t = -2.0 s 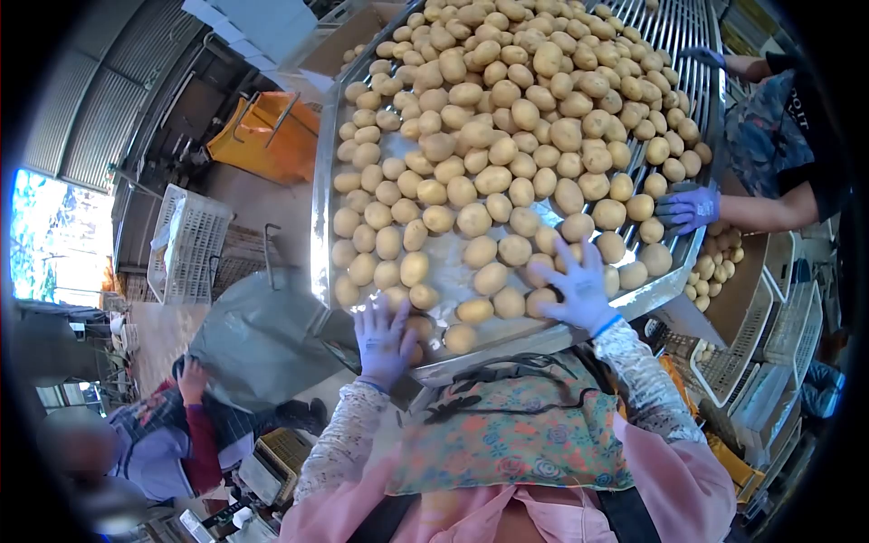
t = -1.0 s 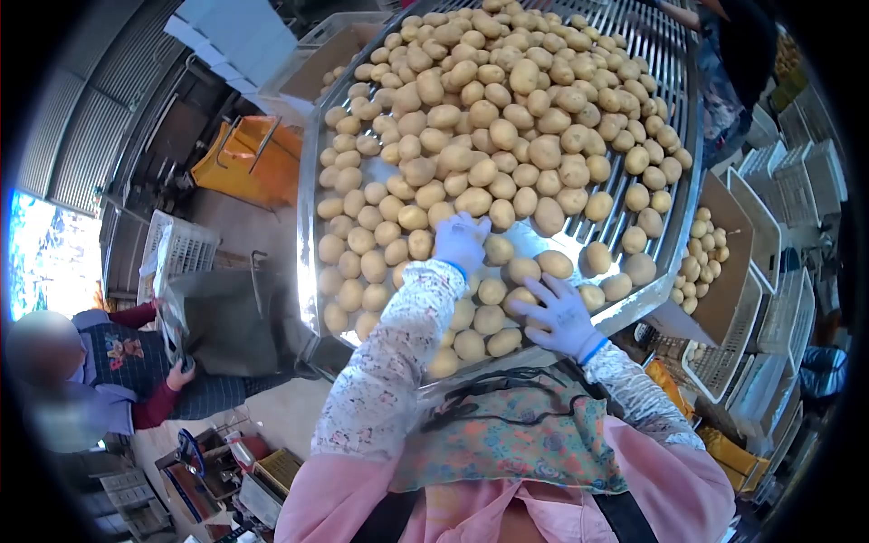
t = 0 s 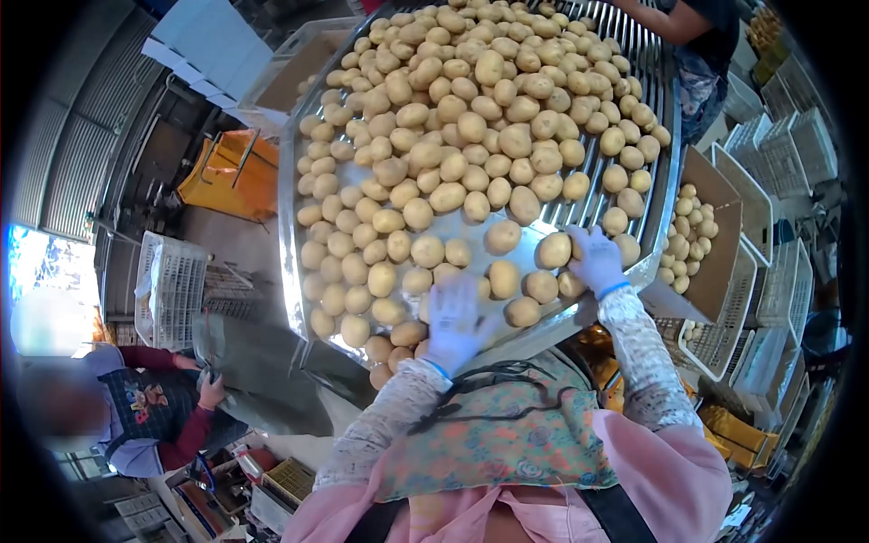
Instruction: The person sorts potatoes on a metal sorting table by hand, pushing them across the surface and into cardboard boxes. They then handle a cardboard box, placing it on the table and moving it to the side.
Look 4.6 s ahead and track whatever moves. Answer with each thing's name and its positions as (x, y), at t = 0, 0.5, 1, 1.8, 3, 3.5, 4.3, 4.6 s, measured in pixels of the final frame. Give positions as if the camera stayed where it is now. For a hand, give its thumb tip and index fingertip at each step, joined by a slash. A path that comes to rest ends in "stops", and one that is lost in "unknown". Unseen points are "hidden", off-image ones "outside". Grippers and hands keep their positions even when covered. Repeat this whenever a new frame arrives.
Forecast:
yellow potato: hidden hidden hidden (485, 329) (695, 258) hidden hidden hidden
yellow potato: hidden hidden hidden hidden (484, 293) (484, 293) (566, 279) (703, 260)
left hand: (476, 313)/(461, 279) (479, 291)/(449, 255) (396, 320)/(370, 294) (431, 354)/(410, 320) (445, 359)/(445, 320) (441, 339)/(422, 302) (556, 315)/(553, 275) (450, 324)/(445, 294)
right hand: (573, 260)/(573, 232) (578, 202)/(576, 179) (496, 257)/(488, 237) (485, 290)/(479, 262) (684, 260)/(699, 241) (524, 306)/(515, 261) (575, 299)/(565, 276) (701, 253)/(714, 240)

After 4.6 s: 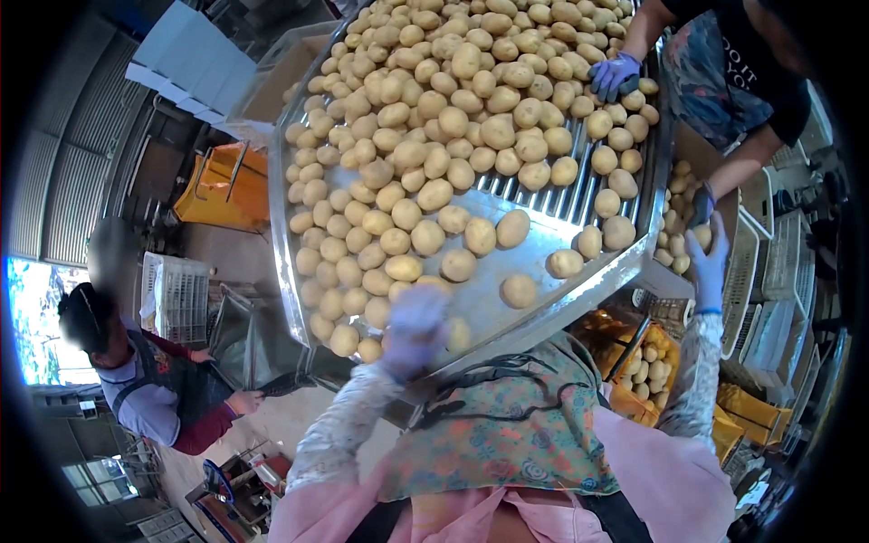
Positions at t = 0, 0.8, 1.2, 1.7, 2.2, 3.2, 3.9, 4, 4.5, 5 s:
brownish potato: (618, 232) (618, 232) (668, 227) hidden hidden hidden hidden hidden hidden hidden
oval yellow potato: hidden hidden hidden hidden (432, 211) (444, 209) (724, 225) hidden hidden hidden
yellow potato: hidden hidden hidden hidden hidden hidden hidden hidden (449, 233) (711, 231)
left hand: (445, 321)/(438, 291) (427, 282)/(403, 257) (441, 316)/(424, 279) (446, 344)/(431, 306) (481, 297)/(456, 259) (455, 221)/(430, 200) (525, 319)/(528, 284) (460, 334)/(458, 298) (445, 339)/(429, 305) (441, 257)/(409, 235)
right hand: (697, 231)/(710, 217) (638, 229)/(644, 194) (651, 230)/(661, 205) (480, 211)/(469, 181) (474, 244)/(462, 208) (478, 199)/(476, 182) (734, 234)/(708, 229) (694, 239)/(690, 226) (445, 251)/(440, 218) (709, 231)/(730, 223)

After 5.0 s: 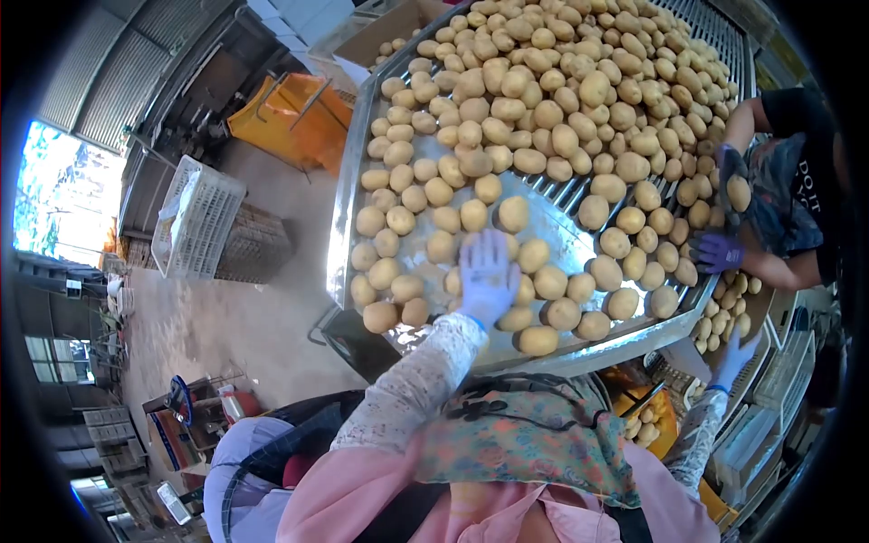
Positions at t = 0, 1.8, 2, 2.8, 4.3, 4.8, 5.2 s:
left hand: (511, 264)/(488, 233) (431, 245)/(426, 232) (532, 293)/(524, 262) (477, 328)/(474, 292) (457, 328)/(439, 288) (534, 331)/(533, 290) (498, 288)/(482, 258)
right hand: (740, 326)/(758, 325) (599, 343)/(590, 322) (584, 319)/(566, 304) (585, 294)/(599, 258) (538, 339)/(534, 321) (597, 307)/(604, 259) (621, 273)/(628, 248)

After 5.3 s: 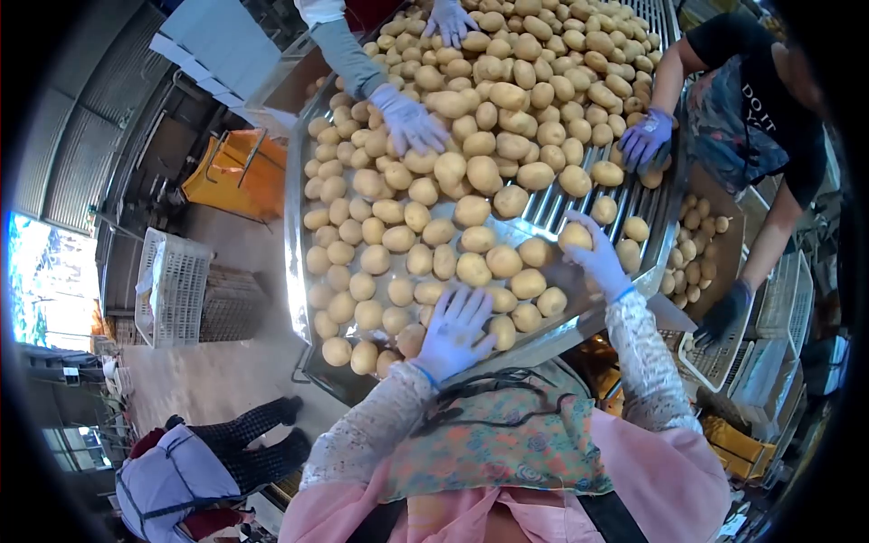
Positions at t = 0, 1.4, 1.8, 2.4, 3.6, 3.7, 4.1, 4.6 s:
left hand: (480, 326)/(471, 286) (449, 332)/(426, 299) (368, 301)/(347, 279) (421, 264)/(387, 241) (416, 171)/(400, 156) (442, 177)/(422, 157) (474, 251)/(468, 224) (494, 214)/(488, 182)
right hand: (570, 251)/(567, 223) (483, 337)/(460, 314) (404, 357)/(392, 340) (435, 251)/(426, 230) (489, 278)/(475, 245) (513, 277)/(506, 242) (500, 295)/(490, 263) (539, 300)/(546, 265)

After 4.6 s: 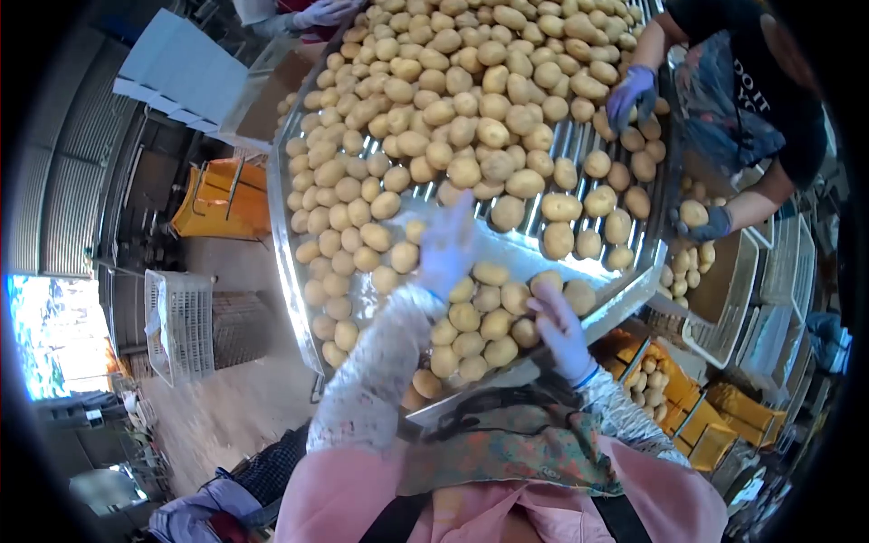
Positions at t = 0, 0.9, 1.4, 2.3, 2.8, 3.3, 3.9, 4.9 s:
yellow potato: hidden hidden hidden hidden hidden (555, 209) (548, 262) hidden
left hand: (482, 236)/(473, 204) (425, 381)/(409, 350) (475, 313)/(468, 290) (432, 310)/(402, 291) (415, 340)/(394, 315) (418, 303)/(389, 279) (435, 351)/(415, 321) (457, 381)/(446, 347)
right hand: (533, 321)/(538, 285) (529, 336)/(520, 298) (530, 338)/(521, 320) (650, 357)/(669, 334) (492, 326)/(482, 292) (571, 168)/(580, 131) (539, 275)/(542, 250) (556, 332)/(549, 297)

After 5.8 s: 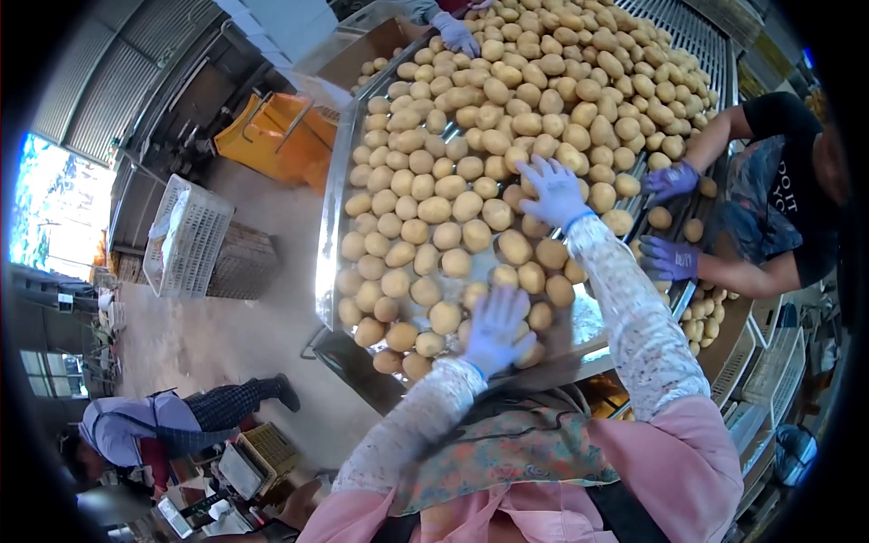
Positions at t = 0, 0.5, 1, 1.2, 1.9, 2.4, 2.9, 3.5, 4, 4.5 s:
yellow potato: hidden hidden hidden hidden hidden hidden (551, 345) (627, 346) hidden hidden
left hand: (529, 338)/(518, 297) (447, 340)/(434, 304) (520, 363)/(525, 323) (454, 370)/(463, 336) (529, 303)/(521, 267) (435, 373)/(425, 341) (432, 339)/(408, 311) (465, 363)/(466, 331) (514, 361)/(520, 327) (458, 314)/(434, 286)
right hand: (526, 205)/(522, 180) (555, 326)/(559, 306) (637, 371)/(655, 347) (590, 333)/(610, 295) (614, 272)/(626, 246) (528, 317)/(538, 283) (615, 309)/(614, 298) (633, 356)/(631, 321) (673, 296)/(688, 271) (496, 356)/(488, 343)

